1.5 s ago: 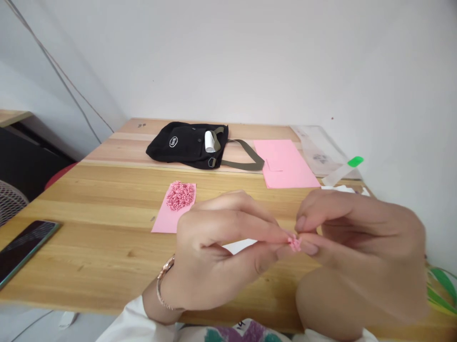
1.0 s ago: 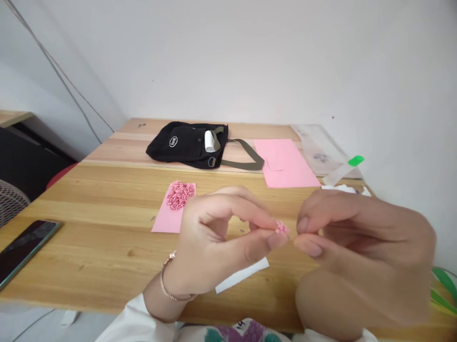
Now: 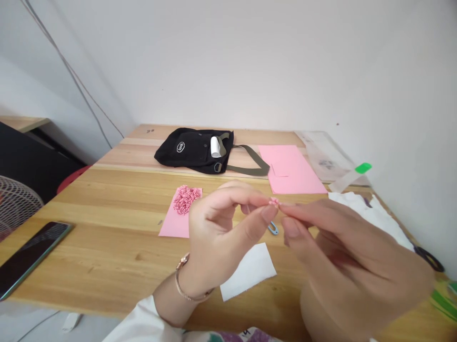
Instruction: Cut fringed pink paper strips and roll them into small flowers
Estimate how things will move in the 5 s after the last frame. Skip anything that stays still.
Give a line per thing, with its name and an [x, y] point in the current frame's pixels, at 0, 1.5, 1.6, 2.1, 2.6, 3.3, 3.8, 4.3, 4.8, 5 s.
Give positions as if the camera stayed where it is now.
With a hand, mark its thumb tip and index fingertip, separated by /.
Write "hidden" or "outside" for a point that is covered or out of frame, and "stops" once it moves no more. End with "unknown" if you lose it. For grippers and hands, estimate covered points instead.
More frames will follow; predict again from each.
small pink paper flower: [274, 202] [309, 198] [314, 201] [323, 215] [327, 258] [329, 276] [322, 267] [292, 229] [288, 220] [289, 220]
left hand: [274, 208]/[277, 207] [281, 218]/[312, 207] [282, 218]/[310, 209] [298, 226]/[309, 219] [329, 255]/[308, 239] [338, 276]/[302, 245] [330, 263]/[316, 255] [282, 228]/[296, 221] [277, 218]/[292, 216] [277, 220]/[295, 218]
right hand: [290, 221]/[279, 211] [307, 203]/[305, 200] [310, 201]/[311, 201] [316, 213]/[318, 219] [319, 246]/[324, 265] [313, 260]/[322, 279] unknown

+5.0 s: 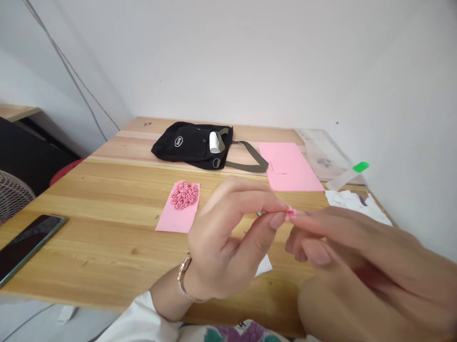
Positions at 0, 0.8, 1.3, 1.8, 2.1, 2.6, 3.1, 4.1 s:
small pink paper flower: [291, 215] [309, 234] [312, 234] [315, 237] [319, 246] [318, 252] [238, 195] [229, 196]
left hand: [278, 214]/[297, 212] [308, 234]/[314, 237] [312, 234]/[322, 241] [319, 245]/[326, 241] [322, 252]/[330, 251] [315, 250]/[322, 254] [245, 196]/[240, 197] [231, 198]/[229, 200]
right hand: [308, 236]/[284, 225] [300, 229]/[313, 228] [306, 224]/[319, 228] [302, 230]/[319, 224] [302, 235]/[323, 232] [323, 241]/[331, 238] [329, 164]/[325, 167] [235, 190]/[230, 193]

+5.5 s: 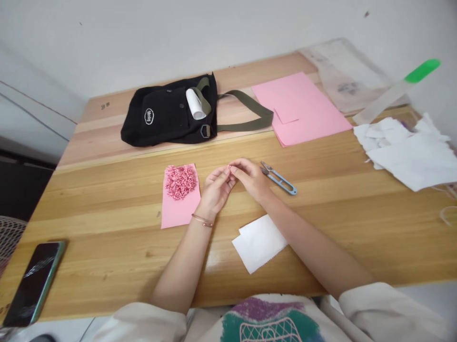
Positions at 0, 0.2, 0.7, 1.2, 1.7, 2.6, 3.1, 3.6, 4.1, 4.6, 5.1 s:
small pink paper flower: [229, 168] [229, 168] [234, 171] [230, 173] [230, 168] [234, 168] [238, 176] [240, 179] [238, 179] [233, 168] [234, 171]
left hand: [231, 170]/[230, 169] [232, 171]/[229, 169] [235, 175]/[231, 170] [235, 176]/[232, 172] [232, 171]/[229, 168] [236, 173]/[234, 170] [241, 178]/[239, 175] [243, 181]/[239, 179] [242, 179]/[240, 178] [235, 172]/[233, 170] [236, 174]/[233, 172]
right hand: [230, 169]/[230, 168] [231, 168]/[230, 167] [233, 170]/[230, 168] [232, 173]/[230, 169] [230, 168]/[233, 167] [236, 168]/[239, 165] [242, 160]/[243, 162] [243, 160]/[244, 161] [243, 159]/[244, 160] [237, 171]/[237, 164] [234, 173]/[235, 166]

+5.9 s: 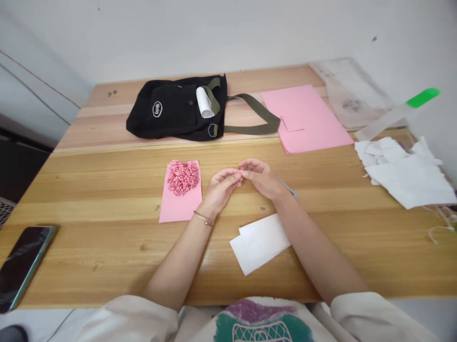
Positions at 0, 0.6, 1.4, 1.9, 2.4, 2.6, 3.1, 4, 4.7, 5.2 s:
small pink paper flower: [240, 173] [240, 173] [240, 173] [237, 171] [238, 172] [238, 171] [241, 174] [251, 194] [248, 190] [246, 183]
left hand: [242, 176]/[239, 173] [242, 177]/[238, 175] [243, 176]/[239, 173] [242, 174]/[238, 171] [243, 174]/[240, 172] [243, 174]/[240, 173] [245, 177]/[243, 176] [255, 197]/[252, 196] [254, 192]/[251, 191] [250, 185]/[246, 183]
right hand: [240, 174]/[240, 167] [240, 175]/[241, 167] [240, 175]/[241, 166] [240, 174]/[242, 166] [241, 172]/[243, 165] [243, 170]/[244, 164] [248, 165]/[246, 162] stops

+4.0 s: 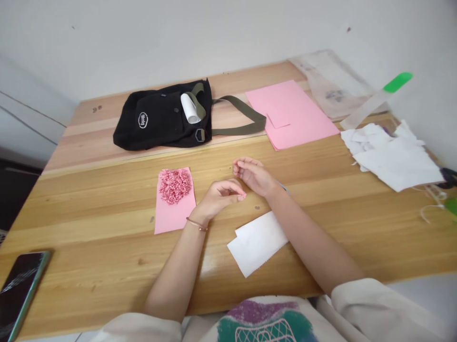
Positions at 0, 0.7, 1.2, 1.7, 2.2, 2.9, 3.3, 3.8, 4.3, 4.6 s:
small pink paper flower: [242, 196] [239, 192] [236, 185] [228, 179] [228, 176] [227, 173] [229, 173] [230, 176] stops
left hand: [246, 198]/[243, 197] [244, 193]/[242, 192] [240, 186]/[237, 185] [232, 180]/[230, 178] [229, 178]/[227, 176] [229, 175]/[229, 173] [230, 177]/[229, 174] [232, 180]/[228, 177] stops
right hand: [237, 164]/[238, 163] [237, 164]/[237, 163] [237, 164]/[237, 163] [236, 166]/[236, 164] [231, 174]/[230, 167] [231, 173]/[230, 168] [230, 176]/[230, 169] stops

